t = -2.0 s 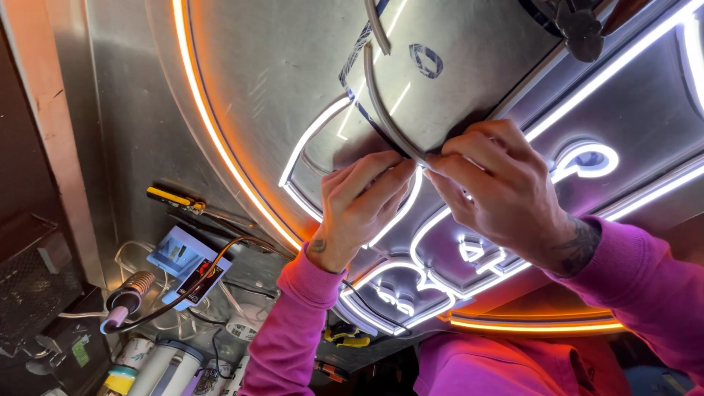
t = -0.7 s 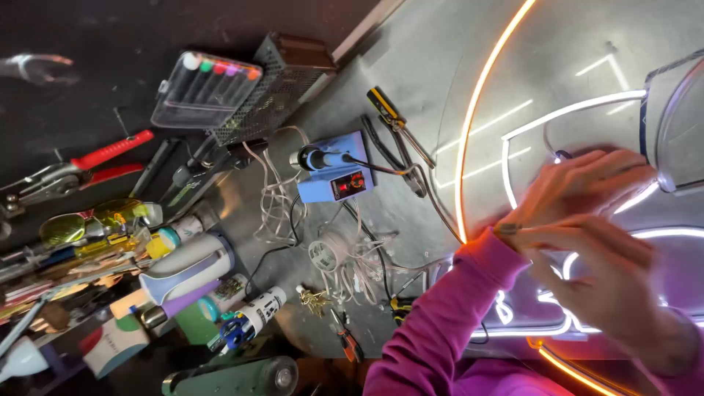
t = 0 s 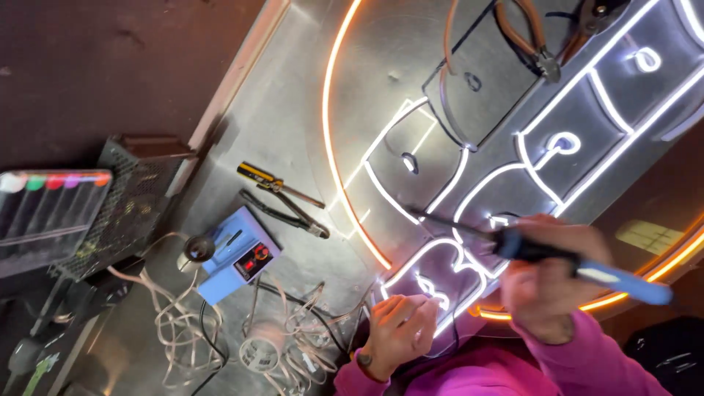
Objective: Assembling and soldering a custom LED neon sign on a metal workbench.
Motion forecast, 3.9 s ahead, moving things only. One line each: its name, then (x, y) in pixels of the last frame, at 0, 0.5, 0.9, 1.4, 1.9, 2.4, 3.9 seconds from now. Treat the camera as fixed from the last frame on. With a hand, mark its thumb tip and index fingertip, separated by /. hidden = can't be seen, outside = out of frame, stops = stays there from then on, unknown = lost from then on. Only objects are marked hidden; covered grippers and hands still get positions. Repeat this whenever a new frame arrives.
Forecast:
blue and black soldering iron: (533, 250) (594, 201) (577, 205) (571, 193) (561, 204) (558, 209) (554, 213)
left hand: (435, 303)/(439, 298) (494, 135)/(500, 127) (491, 141)/(498, 133) (488, 141)/(497, 131) (492, 137)/(498, 128) (492, 139)/(500, 128) (487, 141)/(497, 130)
right hand: (530, 258)/(523, 236) (618, 206)/(604, 198) (601, 197)/(583, 199) (603, 195)/(572, 188) (582, 211)/(569, 202) (577, 219)/(565, 209) (572, 219)/(563, 210)

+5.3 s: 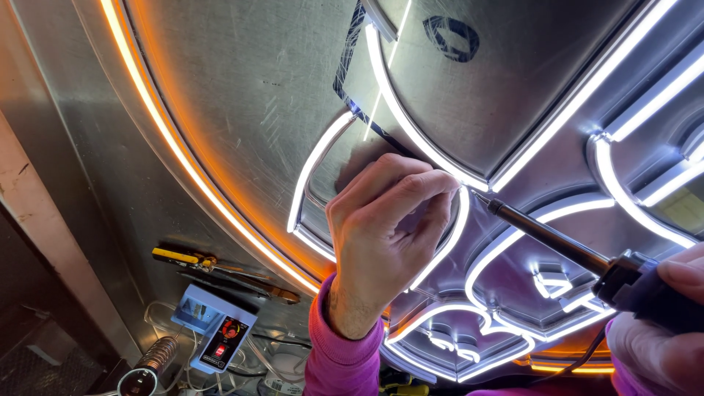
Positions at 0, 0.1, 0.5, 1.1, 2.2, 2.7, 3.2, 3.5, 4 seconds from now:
blue and black soldering iron: (647, 293) (643, 291) (623, 283) (621, 279) (624, 278) (628, 279) (618, 277) (612, 278) (606, 284)
left hand: (450, 191)/(456, 181) (446, 192)/(454, 184) (445, 194)/(451, 183) (441, 191)/(446, 182) (439, 190)/(445, 183) (438, 191)/(444, 183) (434, 193)/(437, 183) (436, 193)/(439, 185) (434, 197)/(439, 189)
right hand: (672, 278)/(686, 310) (652, 288)/(683, 330) (616, 291)/(643, 308) (628, 280)/(670, 325) (633, 269)/(655, 264) (646, 284)/(660, 309) (630, 273)/(661, 296) (621, 283)/(653, 311) (600, 293)/(630, 311)

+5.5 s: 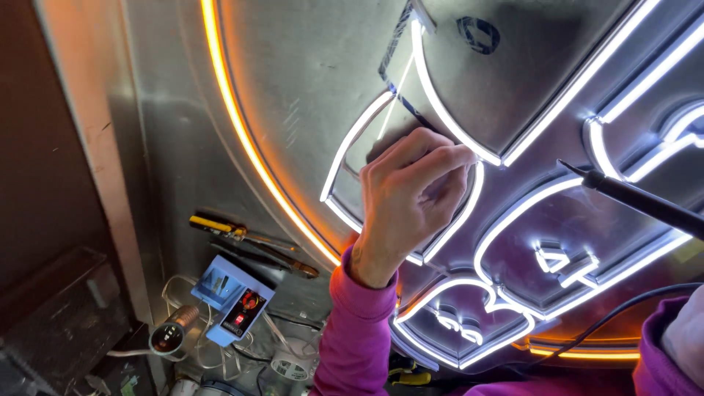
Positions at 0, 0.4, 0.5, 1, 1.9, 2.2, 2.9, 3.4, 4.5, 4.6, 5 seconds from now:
blue and black soldering iron: hidden outside outside (193, 334) (187, 285) stops
black and orange needle-nose pliers: hidden hidden (398, 361) (398, 361) (398, 361) (398, 361) (398, 361) (398, 361) (415, 367) (408, 380) (491, 368)
left hand: (464, 163)/(472, 164) (456, 257)/(459, 261) (427, 325)/(427, 332) outside (485, 370)/(486, 363) (501, 254)/(498, 234) (454, 100)/(477, 36) (460, 75)/(498, 50) (421, 373)/(403, 380) (412, 385)/(403, 389) (473, 377)/(406, 326)

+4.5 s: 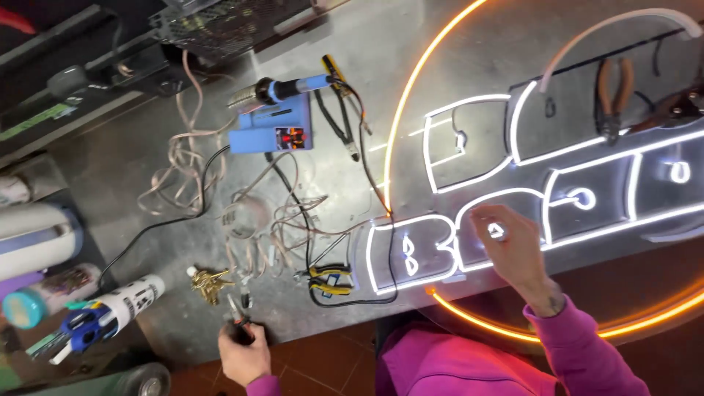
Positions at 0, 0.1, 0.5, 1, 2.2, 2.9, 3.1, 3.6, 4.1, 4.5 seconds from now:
black and orange needle-nose pliers: (239, 326) (228, 330) (421, 266) (602, 235) (563, 153) (557, 157) (555, 157) (548, 159) (552, 158) (542, 160)
left hand: (250, 327)/(226, 327) (240, 330)/(224, 332) (418, 261)/(396, 220) (551, 204)/(549, 162) (504, 158)/(511, 146) (507, 157)/(513, 147) (504, 160)/(511, 148) (501, 161)/(512, 147) stops
right hand: (472, 226)/(472, 213) (462, 241)/(457, 228) (430, 299)/(422, 274) (581, 227)/(611, 214) (596, 152)/(590, 151) (576, 159)/(583, 161) (557, 165)/(598, 148) (541, 173)/(582, 138) (552, 174)/(585, 145) (536, 185)/(568, 148)

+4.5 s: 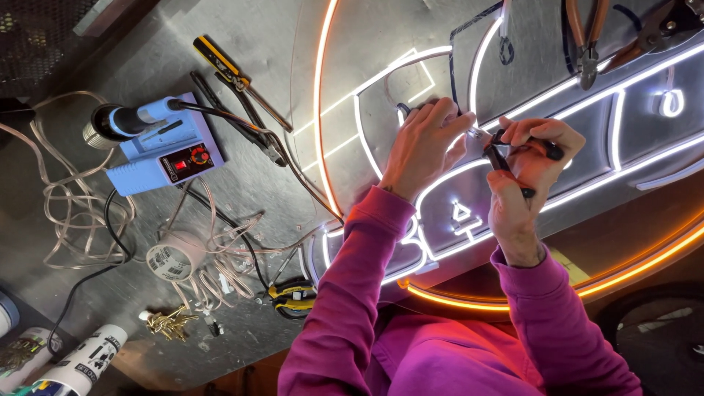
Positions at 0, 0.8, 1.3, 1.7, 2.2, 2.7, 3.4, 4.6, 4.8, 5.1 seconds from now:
black and orange needle-nose pliers: (506, 150) (514, 146) (516, 150) (512, 150) (515, 146) (521, 149) (519, 150) (518, 143) stops
right hand: (502, 181)/(536, 136) (511, 178)/(544, 133) (497, 169)/(547, 146) (498, 168)/(542, 149) (514, 178)/(553, 140) (522, 183)/(561, 144) (512, 182)/(560, 143) (515, 163)/(572, 112) (515, 169)/(565, 122) (512, 173)/(553, 137)

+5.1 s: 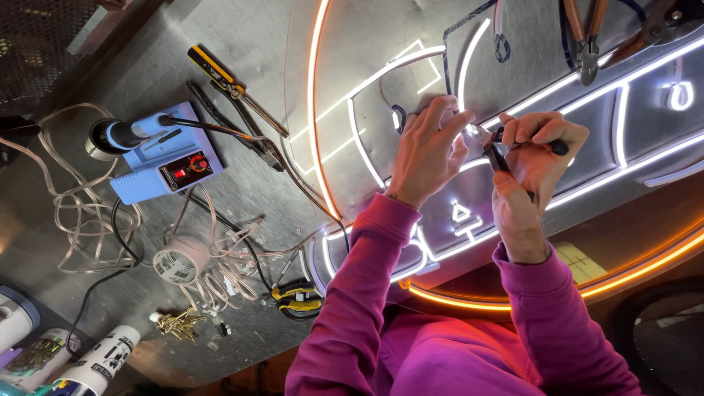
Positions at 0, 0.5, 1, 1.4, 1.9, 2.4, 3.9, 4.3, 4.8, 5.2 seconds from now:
black and orange needle-nose pliers: (505, 146) (512, 145) (522, 143) (522, 140) (526, 135) (505, 140) (485, 158) (492, 162) (557, 185) (484, 153)
left hand: (455, 138)/(467, 117) (456, 140)/(468, 117) (455, 138)/(457, 114) (455, 141)/(460, 120) (455, 140)/(457, 127) stops
right hand: (504, 176)/(543, 140) (514, 177)/(552, 130) (529, 176)/(575, 128) (535, 172)/(579, 121) (544, 166)/(582, 115) (515, 170)/(542, 125) (480, 194)/(517, 168) (500, 182)/(529, 167) (557, 161)/(598, 136) (474, 158)/(468, 122)

